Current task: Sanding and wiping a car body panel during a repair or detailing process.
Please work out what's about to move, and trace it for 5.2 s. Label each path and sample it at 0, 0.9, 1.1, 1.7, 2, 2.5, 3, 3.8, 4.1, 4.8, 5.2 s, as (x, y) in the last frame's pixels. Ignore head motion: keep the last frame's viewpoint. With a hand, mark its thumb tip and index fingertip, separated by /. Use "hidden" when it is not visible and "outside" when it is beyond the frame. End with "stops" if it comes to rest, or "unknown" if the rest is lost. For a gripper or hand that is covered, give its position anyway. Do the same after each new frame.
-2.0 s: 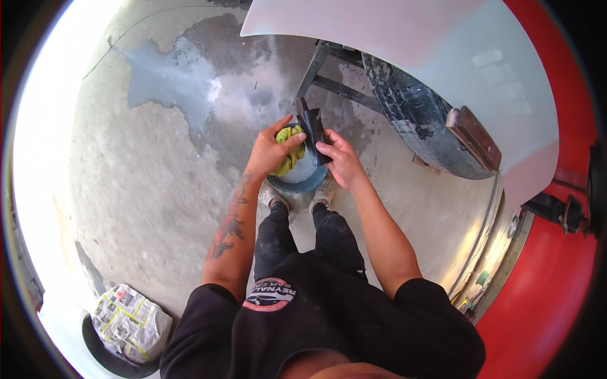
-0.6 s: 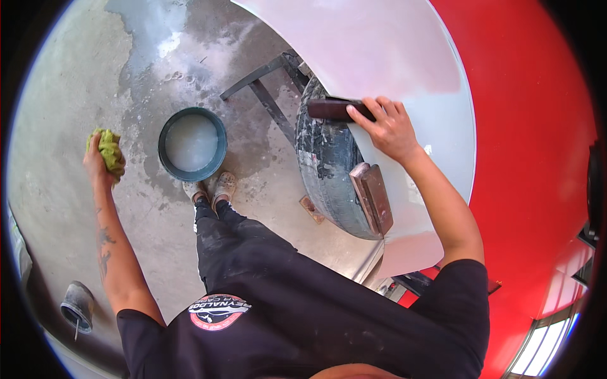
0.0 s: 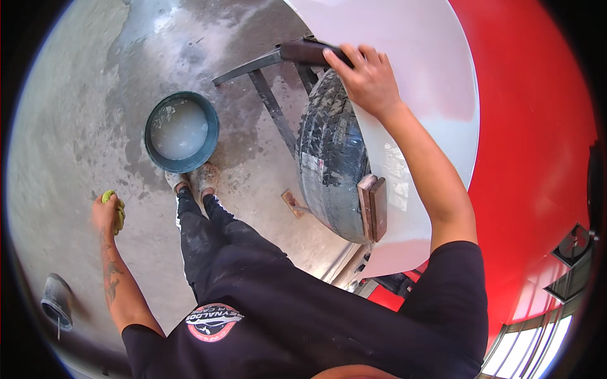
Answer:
yellow-green cloth: (115, 212) (130, 249) (131, 246) (127, 241) (134, 258) (126, 248) (127, 246) (127, 239) (128, 237) (137, 236) (131, 240)
dark sanding block with sandpaper: (316, 53) (335, 87) outside outside (343, 126) (344, 131) (356, 111) (335, 114) (350, 74) (345, 65) (352, 129)
left hand: (112, 193)/(109, 196) (123, 229)/(130, 235) (122, 228)/(127, 232) (116, 225)/(121, 227) (123, 242)/(129, 243) (114, 230)/(119, 231) (117, 228)/(122, 231) (118, 221)/(122, 223) (118, 220)/(121, 221) (128, 219)/(132, 221) (122, 224)/(126, 225)
right hand: (351, 71)/(329, 53) (364, 97)/(340, 81) (307, 6)/outside outside (370, 134)/(352, 123) (370, 139)/(353, 129) (383, 125)/(371, 112) (356, 130)/(345, 114) (365, 103)/(358, 82) (376, 85)/(354, 68) (377, 140)/(359, 129)

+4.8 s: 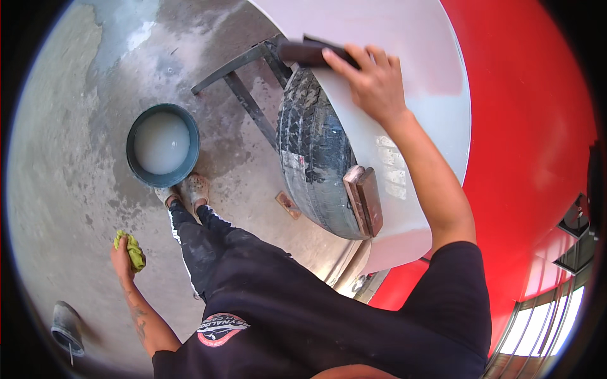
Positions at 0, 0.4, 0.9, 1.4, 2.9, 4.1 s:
yellow-green cloth: (133, 251) (128, 255) (131, 259) (132, 261) (341, 26) (120, 239)
dark sanding block with sandpaper: (318, 53) (335, 120) (324, 106) (311, 90) (348, 92) (364, 76)
left hand: (123, 235)/(127, 236) (117, 240)/(122, 240) (118, 245)/(123, 244) (118, 248)/(121, 248) (367, 34)/(356, 20) (118, 226)/(118, 225)
right hand: (355, 70)/(328, 55) (363, 129)/(341, 118) (352, 112)/(326, 98) (344, 105)/(320, 92) (373, 113)/(358, 93) (387, 101)/(377, 82)

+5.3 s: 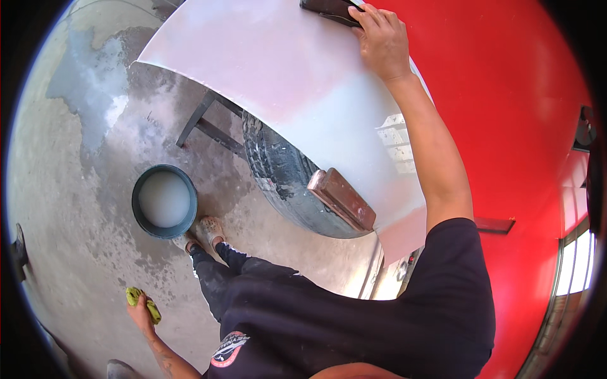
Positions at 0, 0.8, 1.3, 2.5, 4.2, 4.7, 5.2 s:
yellow-green cloth: (145, 305) (153, 316) (167, 310) (173, 312) (183, 327) (194, 334) (185, 334)
dark sanding block with sandpaper: (333, 9) (336, 32) (295, 64) outside (165, 68) (242, 95) (265, 102)
left hand: (143, 296)/(142, 295) (147, 306)/(145, 303) (163, 302)/(160, 300) (169, 304)/(167, 302) (182, 321)/(180, 320) (187, 327)/(185, 325) (179, 326)/(177, 324)
right hand: (358, 27)/(352, 11) (365, 45)/(351, 31) (324, 68)/(300, 56) (218, 3)/outside (200, 66)/(175, 65) (269, 96)/(249, 90) (293, 102)/(277, 90)

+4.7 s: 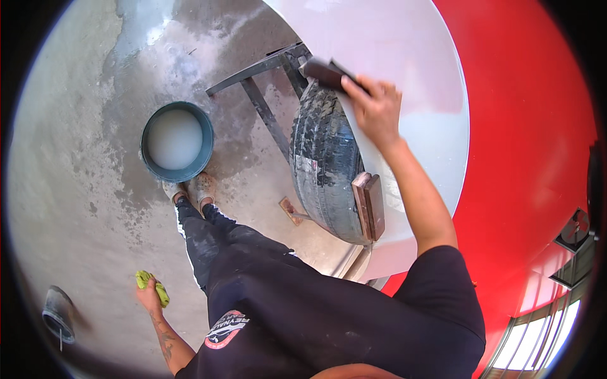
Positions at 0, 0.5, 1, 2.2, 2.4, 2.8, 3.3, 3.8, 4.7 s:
yellow-green cloth: (155, 288) (147, 286) (139, 279) (231, 191) (237, 192) (171, 195) (152, 295) (158, 302) (153, 297)
dark sanding block with sandpaper: (333, 77) (348, 93) (343, 102) (246, 145) (264, 154) (245, 155) (308, 125) (287, 141) (287, 145)
left hand: (150, 279)/(148, 276) (144, 275)/(141, 272) (136, 268)/(133, 266) (253, 183)/(189, 121) (270, 183)/(216, 115) (190, 188)/(151, 152) (148, 286)/(144, 286) (152, 293)/(148, 293) (148, 290)/(144, 291)
right hand: (355, 91)/(344, 77) (369, 105)/(366, 89) (366, 114)/(356, 99) (256, 163)/(244, 143) (285, 179)/(262, 153) (261, 162)/(248, 151) (324, 127)/(311, 127) (302, 140)/(289, 137) (295, 145)/(288, 143)

